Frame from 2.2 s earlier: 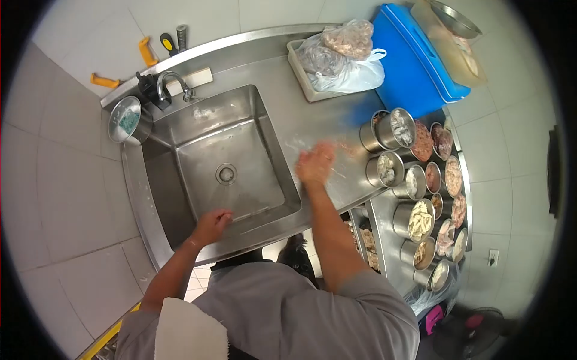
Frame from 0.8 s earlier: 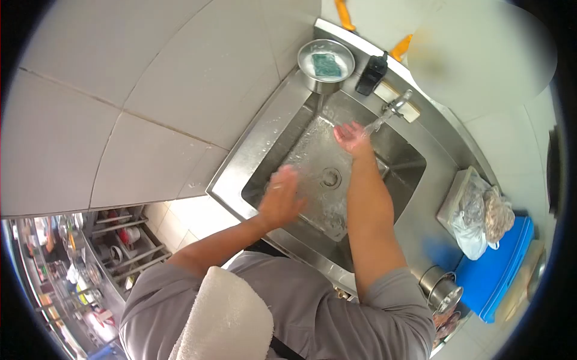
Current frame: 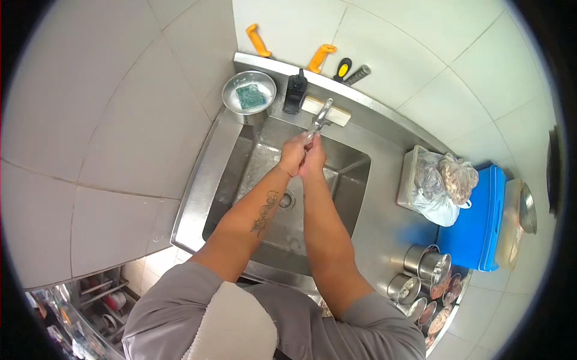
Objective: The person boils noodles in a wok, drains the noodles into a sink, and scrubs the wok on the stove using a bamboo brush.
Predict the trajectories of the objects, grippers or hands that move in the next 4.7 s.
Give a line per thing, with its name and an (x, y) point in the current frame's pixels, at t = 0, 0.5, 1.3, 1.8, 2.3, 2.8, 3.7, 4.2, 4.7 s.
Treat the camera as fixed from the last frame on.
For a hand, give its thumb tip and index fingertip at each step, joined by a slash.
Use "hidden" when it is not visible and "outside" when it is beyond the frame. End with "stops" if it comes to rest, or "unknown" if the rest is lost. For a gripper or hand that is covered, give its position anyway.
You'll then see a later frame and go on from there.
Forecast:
left hand: (305, 135)/(311, 138) (285, 137)/(294, 141) (330, 306)/(329, 296) (301, 293)/(298, 291) (232, 248)/(227, 246) (237, 230)/(233, 225) (319, 160)/(322, 160) (218, 170)/(223, 151) (218, 169)/(223, 150)
right hand: (316, 136)/(306, 134) (301, 136)/(290, 134) (326, 293)/(320, 290) (328, 288)/(332, 284) (366, 264)/(384, 264) (364, 217)/(381, 213) (329, 158)/(324, 150) (290, 204)/(293, 202) (290, 188)/(292, 186)

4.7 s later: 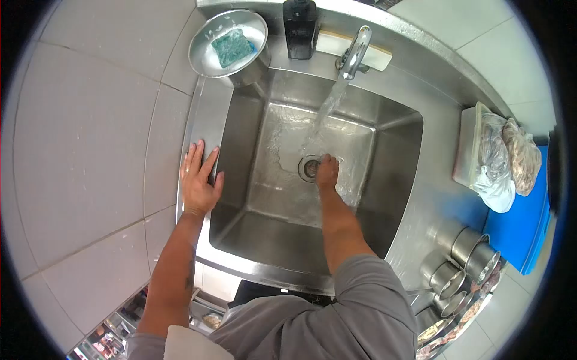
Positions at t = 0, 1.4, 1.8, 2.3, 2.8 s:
round metal sink strainer: (311, 168) (318, 343) (288, 331) (288, 339) (321, 342)
left hand: (218, 173)/(217, 148) (260, 266)/(258, 253) (259, 266)/(257, 252) (244, 271)/(245, 261) (229, 274)/(223, 265)
right hand: (323, 163)/(325, 160) (317, 349)/(316, 350) (288, 333)/(287, 333) (285, 341)/(283, 340) (313, 344)/(314, 346)

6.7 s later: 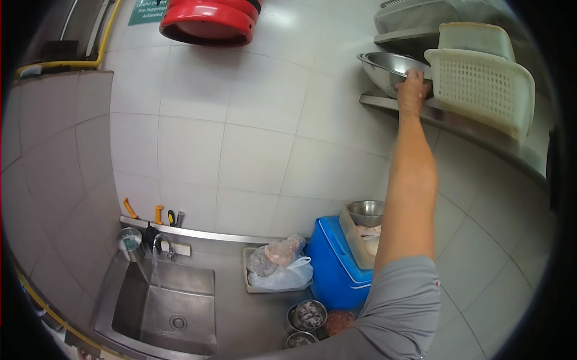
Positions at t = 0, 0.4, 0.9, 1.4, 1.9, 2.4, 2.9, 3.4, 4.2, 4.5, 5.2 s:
stack of steel bowls: (393, 76) (318, 185) (218, 332) (214, 344) (218, 343) (213, 346) (211, 344) (209, 348) outside (203, 348) (211, 346)
steel mixing bowl: (395, 63) (323, 154) (220, 321) (224, 334) (238, 333) (238, 334) (234, 329) (226, 326) (249, 346) (214, 336) (215, 293)
left hand: (118, 320)/(108, 304) (180, 250)/(199, 227) (185, 333)/(188, 331) (186, 339)/(187, 332) (183, 329)/(180, 327) (180, 336)/(178, 330) (181, 336)/(178, 330) (174, 338)/(171, 334) (192, 354)/(188, 347) (174, 343)/(171, 341) outside
right hand: (401, 86)/(410, 75) (353, 200)/(354, 193) (259, 354)/(255, 349) (257, 348)/(267, 346) (267, 336)/(274, 337) (257, 330)/(259, 322) (253, 320)/(257, 313) (244, 322)/(250, 316) (262, 337)/(269, 331) (213, 330)/(217, 328) (219, 345)/(217, 352)

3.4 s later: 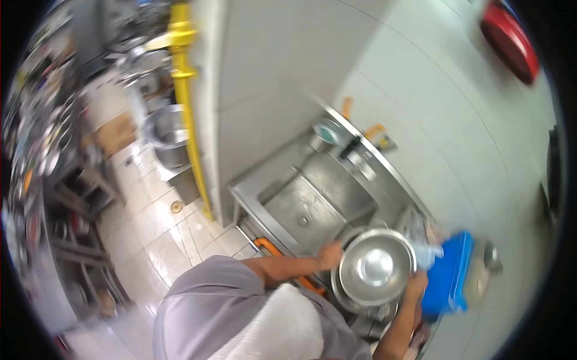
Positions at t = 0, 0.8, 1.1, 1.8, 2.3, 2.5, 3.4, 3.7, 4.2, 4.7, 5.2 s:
stack of steel bowls: (370, 277) (366, 296) (361, 274) (368, 276) (332, 213) (291, 194) (319, 216) (320, 227) (371, 229) (537, 191) (547, 205)
steel mixing bowl: (376, 266) (376, 287) (395, 259) (446, 236) (399, 226) (337, 225) hidden hidden hidden (310, 219) (310, 219)
left hand: (341, 251)/(338, 246) (340, 271)/(339, 263) (341, 256)/(335, 251) (336, 280)/(338, 278) (289, 232)/(290, 228) (254, 221)/(256, 209) (271, 220)/(279, 214) (271, 224)/(281, 222) (332, 212)/(336, 218) (492, 187)/(485, 159) (242, 257)/(239, 248)
right hand: (410, 274)/(416, 274) (404, 292)/(411, 291) (410, 269)/(413, 270) (433, 282)/(433, 286) (402, 244)/(403, 246) (345, 233)/(347, 234) (360, 238)/(372, 233) (354, 252)/(361, 247) (369, 271)/(365, 263) (535, 214)/(532, 214) (476, 194)/(481, 188)

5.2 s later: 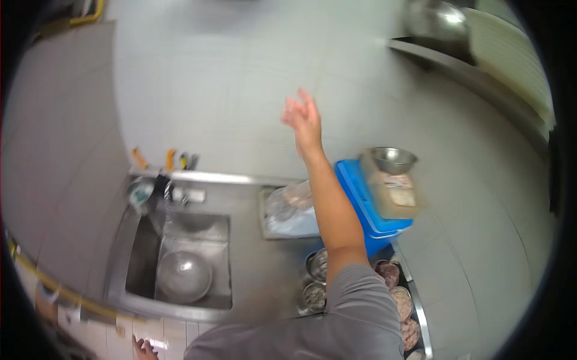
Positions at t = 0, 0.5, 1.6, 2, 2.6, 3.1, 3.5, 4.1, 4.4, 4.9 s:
left hand: (145, 341)/(140, 334) outside outside outside unknown
right hand: (294, 106)/(303, 91) (254, 344)/(251, 344) (197, 187)/(201, 181) (206, 212)/(211, 209) (97, 305)/(100, 304) unknown

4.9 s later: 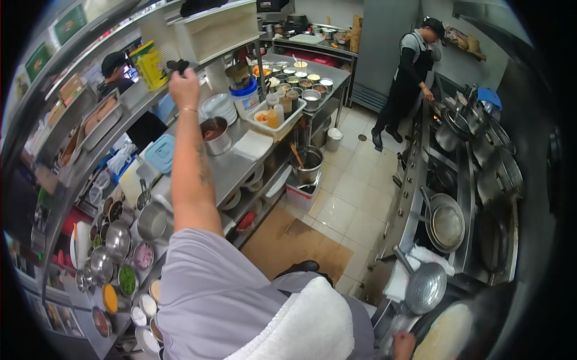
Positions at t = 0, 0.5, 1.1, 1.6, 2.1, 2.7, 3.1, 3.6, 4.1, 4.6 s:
dark cloth: (179, 67) hidden hidden hidden (382, 158) (298, 198) (297, 198) (289, 195) (304, 195) (371, 215)
long steel ladle: outside outside outside (385, 349) (410, 322) (416, 344) (400, 337) (406, 329) (413, 324) (406, 358)
large perforated steel skimmer: (426, 287) (426, 287) (426, 287) (426, 287) (426, 287) (426, 287) (426, 287) (426, 287) (426, 287) (397, 251)
left hand: (189, 70)/(181, 74) (263, 71)/(260, 70) (283, 63)/(284, 63) unknown
right hand: (397, 335)/(399, 332) (315, 347)/(310, 351) (334, 347)/(328, 347) unknown

